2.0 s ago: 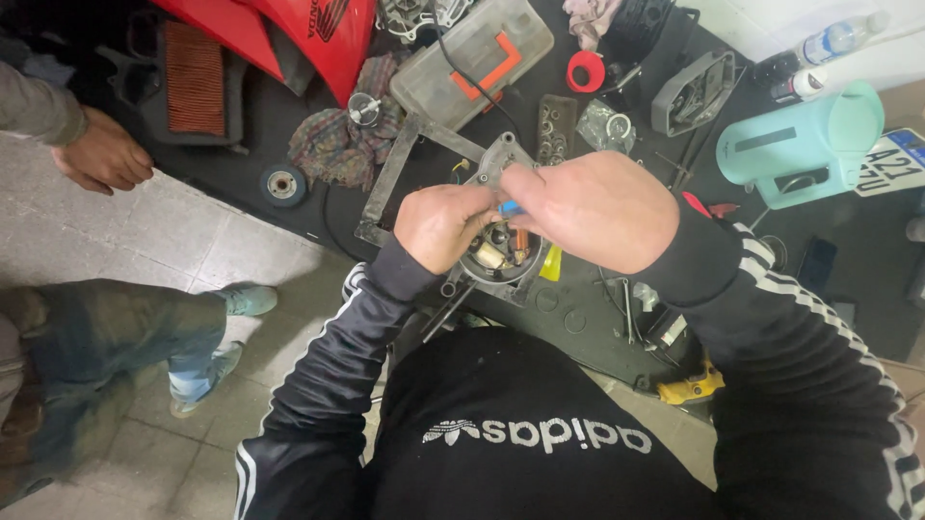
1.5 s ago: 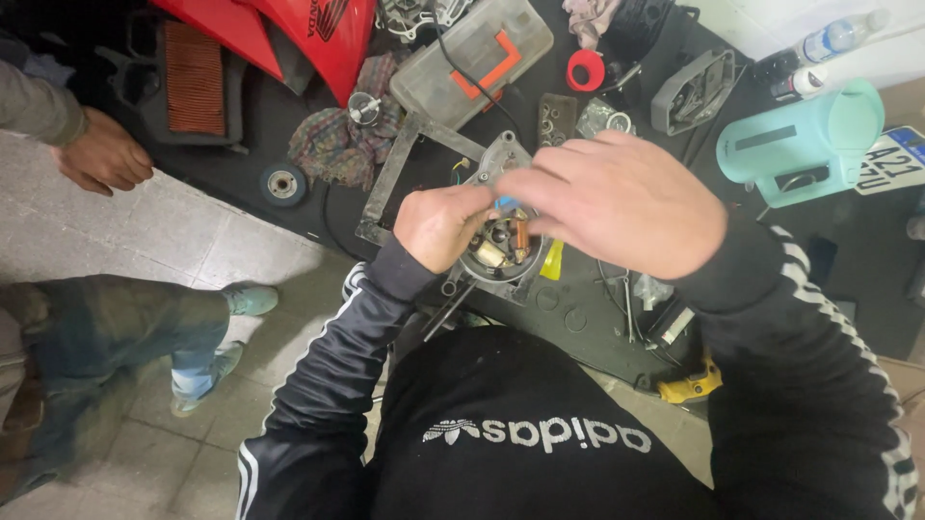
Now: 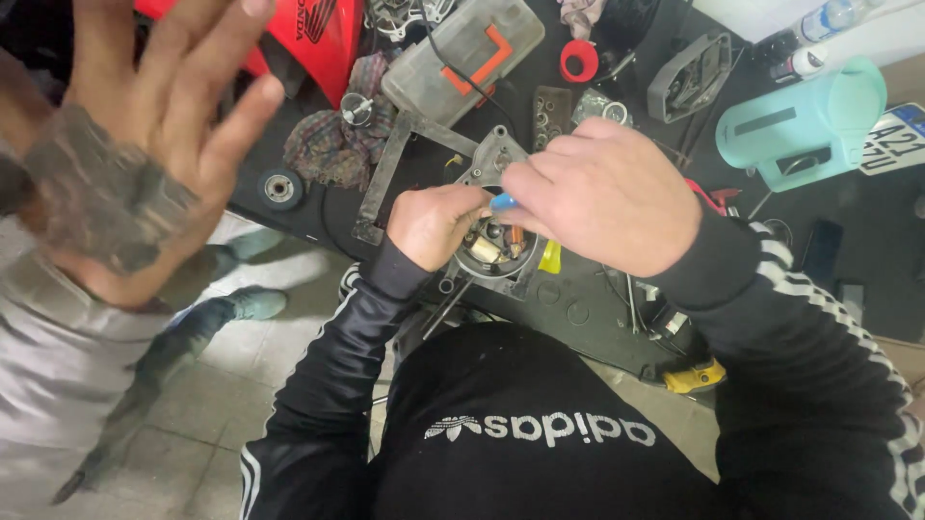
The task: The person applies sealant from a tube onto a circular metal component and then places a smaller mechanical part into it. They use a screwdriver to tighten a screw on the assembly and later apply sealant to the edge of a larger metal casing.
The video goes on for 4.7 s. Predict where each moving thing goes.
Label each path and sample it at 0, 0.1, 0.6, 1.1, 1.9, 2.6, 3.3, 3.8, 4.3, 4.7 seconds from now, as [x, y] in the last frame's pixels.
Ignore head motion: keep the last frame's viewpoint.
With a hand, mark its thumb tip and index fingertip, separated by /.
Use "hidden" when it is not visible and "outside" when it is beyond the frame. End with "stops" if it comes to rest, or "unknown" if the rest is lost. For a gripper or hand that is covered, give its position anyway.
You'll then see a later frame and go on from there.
blue-handled screwdriver: [502, 202] [505, 195] [496, 195] [502, 200] [505, 193] [493, 198] [579, 148] [626, 121] [536, 137] [541, 139]
black cable with rubber boot: hidden hidden hidden hidden hidden hidden hidden [402, 265] [411, 277] [415, 283]
left hand: [486, 212]/[488, 203] [485, 212]/[487, 205] [497, 210]/[498, 186] [496, 206]/[502, 182] [493, 209]/[502, 179] [504, 280]/[467, 208] [502, 267]/[467, 204] [392, 282]/[388, 258] [430, 269]/[442, 267] [467, 251]/[475, 252]
right hand: [514, 221]/[532, 193] [499, 218]/[546, 190] [521, 222]/[502, 169] [516, 215]/[509, 176] [501, 221]/[512, 171] [503, 214]/[505, 185] [527, 204]/[503, 193] [613, 138]/[637, 115] [528, 153]/[534, 133] [532, 152]/[542, 130]

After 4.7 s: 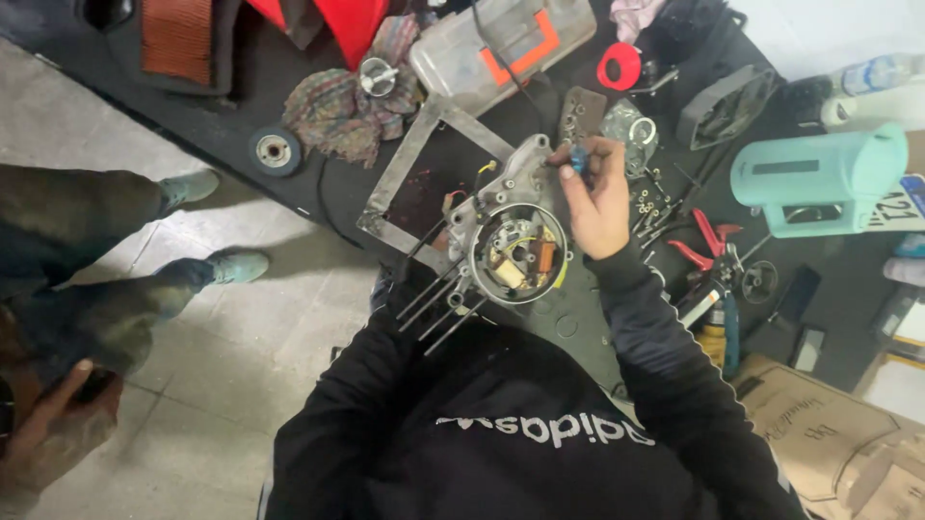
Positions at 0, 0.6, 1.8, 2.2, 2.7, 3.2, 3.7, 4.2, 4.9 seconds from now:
blue-handled screwdriver: [577, 156] [574, 151] [566, 307] [584, 308] stops
clear plastic bag with ring gaskets: [630, 133] [630, 133] [630, 133] [630, 133] [630, 133] [630, 133] [630, 133] [630, 133] [598, 150]
left hand: [463, 246]/[470, 246] [404, 284]/[405, 283] [567, 439]/[606, 349] [602, 471]/[582, 447] [577, 409]/[555, 411] [503, 345]/[488, 344] [530, 322]/[510, 324] stops
right hand: [565, 169]/[581, 148] [564, 169]/[578, 152] [557, 322]/[577, 314] [570, 317]/[587, 308] [566, 339]/[570, 331] [673, 253]/[670, 226] [649, 276]/[650, 241] [622, 208]/[643, 174] [587, 173]/[601, 160]

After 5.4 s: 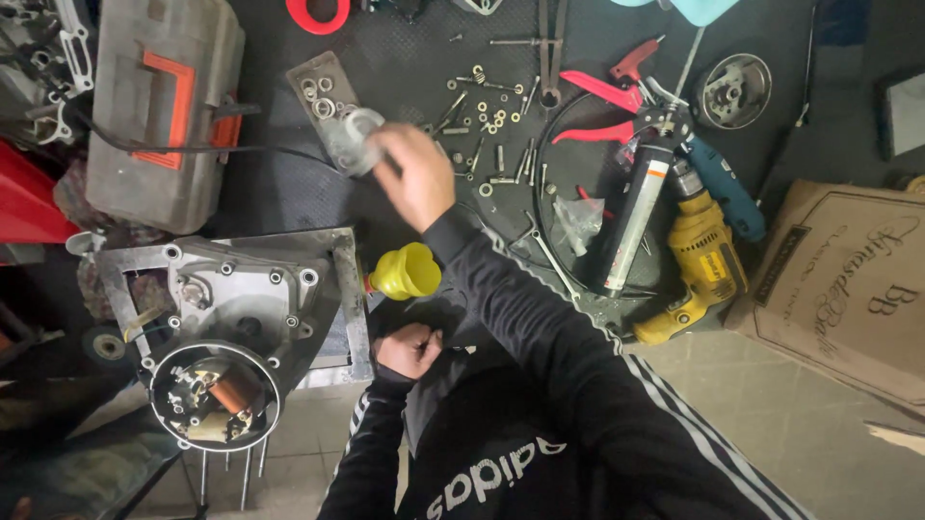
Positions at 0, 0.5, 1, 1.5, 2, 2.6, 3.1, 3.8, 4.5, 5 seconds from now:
caulking gun with sealant tube: [653, 168] [653, 168] [653, 168] [653, 168] [653, 168] [658, 169] [668, 171] [654, 177] [726, 172] [684, 205]
clear plastic bag with ring gaskets: [351, 142] [398, 79] stops
small clear plastic bag: [578, 222] [578, 222] [578, 222] [578, 222] [578, 222] [578, 222] [566, 221] [521, 123] stops
left hand: [440, 332]/[424, 345] [443, 330]/[426, 344] [442, 331]/[425, 346] [441, 332]/[424, 346] [441, 331]/[424, 345] [442, 331]/[425, 345] [443, 333]/[426, 346] [442, 333]/[423, 349] [443, 333]/[425, 349] [471, 351]/[464, 357]
right hand: [377, 158]/[376, 138] [472, 70]/[468, 42] [505, 142]/[502, 122] [445, 211]/[430, 181] [551, 152]/[545, 128] [603, 123]/[589, 104] [580, 237]/[590, 214] [631, 221]/[613, 209] [712, 190]/[711, 168] [684, 226]/[665, 206]

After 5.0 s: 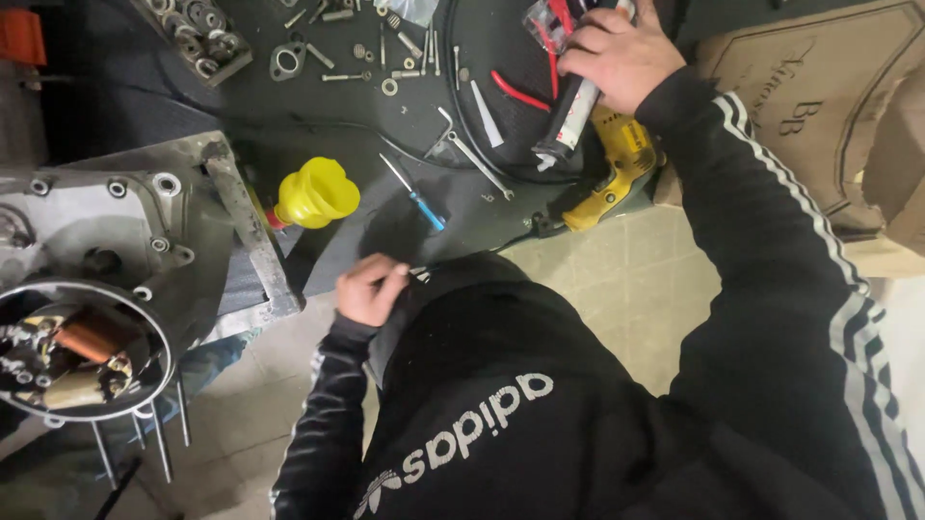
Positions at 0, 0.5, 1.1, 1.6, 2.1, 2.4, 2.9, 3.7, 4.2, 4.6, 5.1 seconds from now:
caulking gun with sealant tube: [593, 69] [584, 64] [592, 63] [589, 63] [584, 65] [577, 57] [570, 27] stops
left hand: [402, 265]/[398, 275] [489, 240]/[490, 218] [524, 190]/[533, 166] [532, 193]/[545, 170] [552, 206]/[585, 175] [466, 258]/[500, 224] [341, 380]/[356, 324] outside [59, 422]/[59, 370] [68, 405]/[76, 336] [69, 404]/[69, 328]
right hand: [596, 90]/[574, 69] [599, 83]/[576, 67] [602, 82]/[571, 62] [601, 89]/[566, 60] [598, 88]/[565, 61] [590, 101]/[550, 59] [493, 177]/[469, 159] [332, 357]/[315, 356] [322, 401]/[301, 397] [336, 390]/[314, 384] [334, 390]/[313, 382]

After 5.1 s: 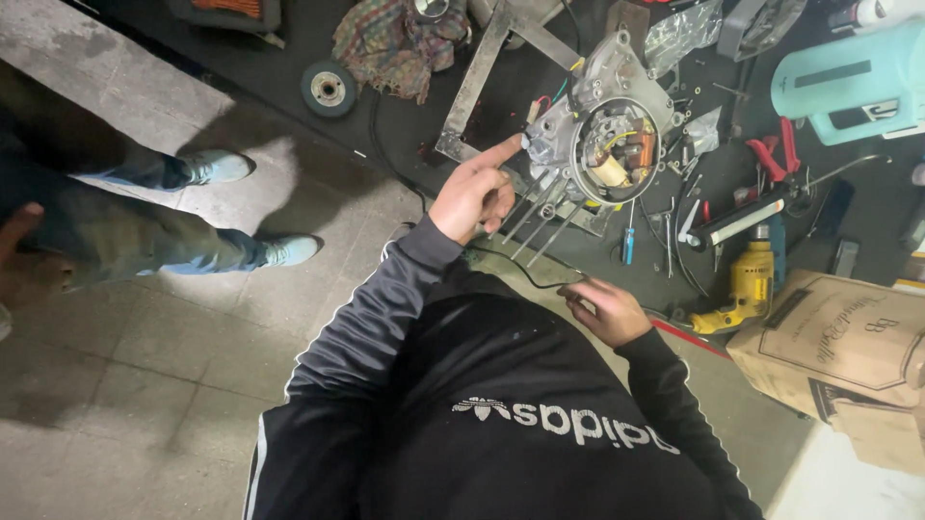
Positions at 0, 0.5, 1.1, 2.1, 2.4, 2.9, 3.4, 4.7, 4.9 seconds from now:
left hand: [500, 177]/[520, 138] [502, 172]/[528, 137] [487, 173]/[521, 144] [500, 185]/[519, 144] [501, 183]/[523, 144] [494, 183]/[520, 151] [513, 194]/[531, 146] [531, 206]/[541, 154] [527, 200]/[542, 154]

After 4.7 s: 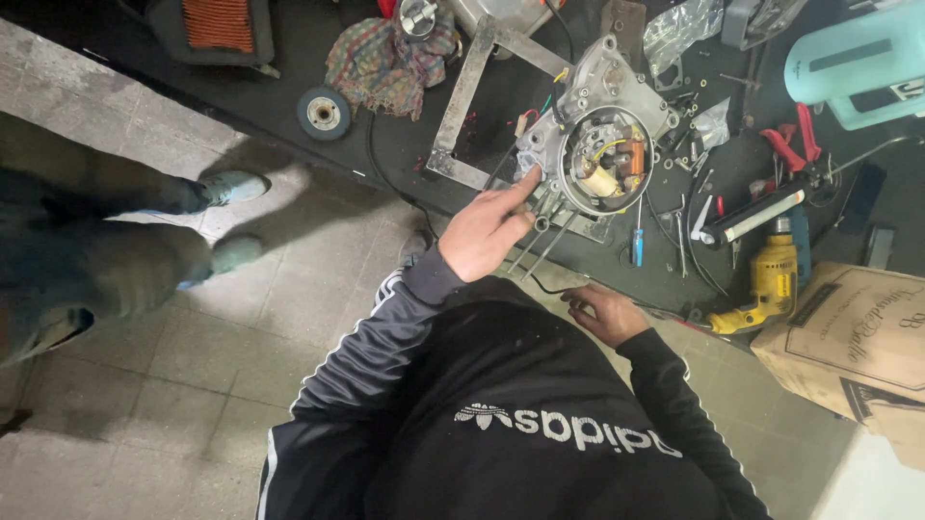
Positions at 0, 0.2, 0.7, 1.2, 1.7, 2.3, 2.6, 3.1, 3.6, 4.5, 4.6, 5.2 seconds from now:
left hand: [526, 220]/[534, 167] [520, 215]/[534, 167] [510, 203]/[529, 170] [514, 193]/[534, 170] [479, 188]/[521, 174] [445, 226]/[509, 211] [424, 230]/[492, 214] [339, 301]/[401, 261] [359, 372]/[391, 323] [364, 380]/[386, 327] [363, 382]/[385, 330] [355, 389]/[374, 334]
right hand: [573, 313]/[566, 298] [575, 313]/[566, 298] [575, 313]/[567, 298] [573, 312]/[565, 299] [575, 314]/[568, 299] [568, 252]/[533, 227] [547, 254]/[500, 234] [565, 156]/[531, 164] [512, 160]/[516, 164] [507, 177]/[479, 190] [508, 178]/[482, 192] [481, 131]/[453, 118]

